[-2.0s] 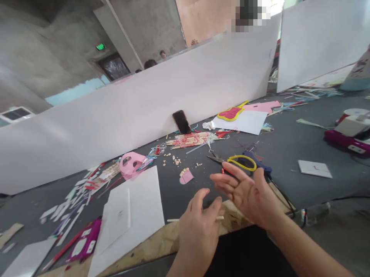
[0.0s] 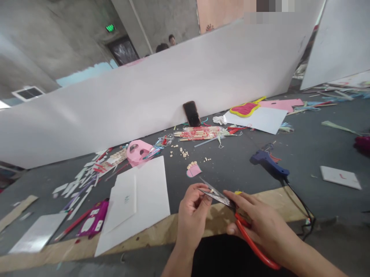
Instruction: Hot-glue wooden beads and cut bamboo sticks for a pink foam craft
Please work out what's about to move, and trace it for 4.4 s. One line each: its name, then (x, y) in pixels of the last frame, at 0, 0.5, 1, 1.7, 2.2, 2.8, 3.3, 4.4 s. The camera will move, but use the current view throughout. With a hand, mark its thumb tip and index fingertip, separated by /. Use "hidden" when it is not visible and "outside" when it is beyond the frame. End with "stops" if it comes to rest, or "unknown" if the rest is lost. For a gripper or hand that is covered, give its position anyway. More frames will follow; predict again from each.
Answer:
left hand: (209, 192)/(213, 196) (211, 195)/(214, 203) (211, 195)/(214, 199) (211, 197)/(215, 201) (213, 196)/(214, 201) (211, 197)/(216, 202) (210, 193)/(212, 200) (217, 195)/(221, 199)
right hand: (227, 224)/(223, 193) (227, 224)/(223, 195) (229, 216)/(223, 196) (224, 232)/(222, 195) (226, 215)/(224, 196) (224, 221)/(224, 197) (223, 213)/(224, 208) (223, 207)/(229, 214)

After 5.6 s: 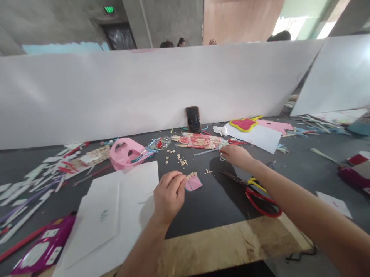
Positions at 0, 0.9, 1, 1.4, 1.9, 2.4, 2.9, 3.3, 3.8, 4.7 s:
right hand: (222, 157)/(222, 152) (213, 166)/(210, 169) (212, 168)/(209, 169) (213, 167)/(210, 169) (207, 168)/(210, 170) (210, 168)/(210, 171) (219, 165)/(215, 166) (211, 169)/(209, 167) (208, 166)/(205, 167) (216, 178)/(204, 175)

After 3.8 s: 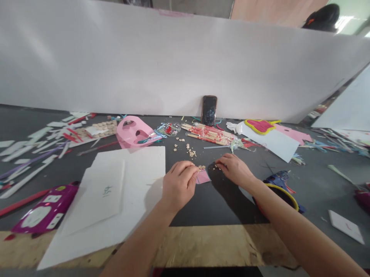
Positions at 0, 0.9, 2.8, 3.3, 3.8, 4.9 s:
long bamboo stick: (155, 182) (156, 184) hidden (196, 146) stops
left hand: (194, 171)/(199, 171) (196, 171)/(199, 171) (273, 219)/(271, 207) (199, 157)/(199, 139) (177, 180)/(176, 161) (214, 183)/(216, 171)
right hand: (219, 164)/(215, 164) (226, 178)/(213, 172) unknown

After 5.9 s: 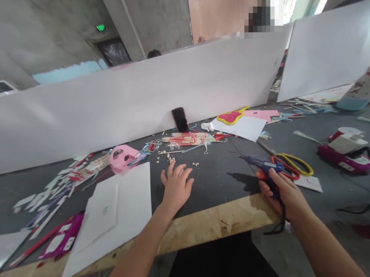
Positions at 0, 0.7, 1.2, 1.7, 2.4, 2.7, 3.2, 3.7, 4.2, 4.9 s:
blue hot glue gun: (266, 168) (262, 170) (262, 170) (241, 184) (236, 184) stops
left hand: (189, 178)/(192, 171) (192, 163)/(194, 166) (194, 163)/(195, 165) (206, 175)/(205, 177) stops
right hand: (267, 170)/(258, 174) (262, 173)/(256, 174) (262, 173)/(257, 175) (246, 190)/(237, 192) (238, 190)/(232, 194) (238, 189)/(233, 199) stops

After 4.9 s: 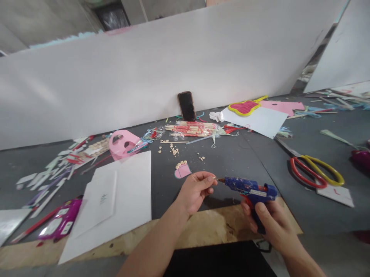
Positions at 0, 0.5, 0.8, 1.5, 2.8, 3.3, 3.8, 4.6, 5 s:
blue hot glue gun: (253, 191) (268, 184) (258, 166) (260, 169) stops
tiny cut bamboo piece: (216, 179) (208, 172) (193, 162) (189, 161) (206, 172) (206, 172) (208, 173) (214, 186) (214, 186)
tiny cut bamboo piece: hidden hidden hidden (202, 157) (209, 172) (209, 172) (210, 173) (215, 186) (215, 186)
left hand: (216, 177)/(214, 178) (209, 171)/(207, 173) (194, 163)/(192, 163) (187, 160)/(188, 161) (208, 171)/(208, 173) (208, 171)/(208, 173) (209, 172)/(209, 173) (206, 180)/(214, 181) (199, 163)/(203, 162)
right hand: (256, 200)/(248, 206) (270, 190)/(256, 183) (259, 170)/(259, 155) (205, 156)/(204, 158) (213, 172)/(208, 175) (212, 173)/(208, 174) (218, 169)/(214, 165) (273, 181)/(268, 172) (262, 176)/(264, 165)

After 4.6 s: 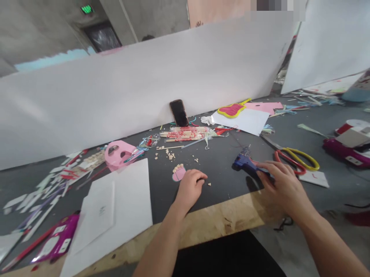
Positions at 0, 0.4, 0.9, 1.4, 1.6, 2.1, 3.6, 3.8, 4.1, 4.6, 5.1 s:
blue hot glue gun: (250, 166) (247, 164) (245, 163) (267, 164) (249, 174) (240, 179) (238, 179) (250, 170) (251, 161) (250, 164) (250, 164)
tiny cut bamboo piece: (209, 184) (209, 184) (209, 184) (209, 184) (209, 184) (209, 184) (209, 184) (209, 184) (209, 184) (208, 183) (211, 171)
tiny cut bamboo piece: (210, 185) (210, 185) (210, 185) (210, 185) (210, 185) (210, 185) (210, 185) (210, 185) (210, 185) (209, 183) (212, 171)
tiny cut bamboo piece: hidden hidden hidden (204, 159) (205, 165) (207, 168) (205, 169) (197, 163) (194, 162) (195, 163) (206, 167)
left hand: (202, 179)/(209, 179) (194, 164)/(197, 163) (199, 160)/(199, 161) (206, 158)/(205, 161) (206, 164)/(205, 166) (206, 167)/(205, 168) (205, 167)/(204, 168) (198, 163)/(197, 163) (194, 162)/(194, 162) (196, 162)/(196, 163) (206, 168)/(205, 167)
right hand: (260, 172)/(256, 165) (251, 169)/(252, 159) (248, 167)/(248, 162) (260, 168)/(252, 171) (250, 180)/(239, 186) (240, 185)/(232, 198) (238, 185)/(235, 201) (244, 176)/(240, 173) (252, 162)/(256, 149) (209, 182)/(208, 184) (214, 171)/(212, 171)

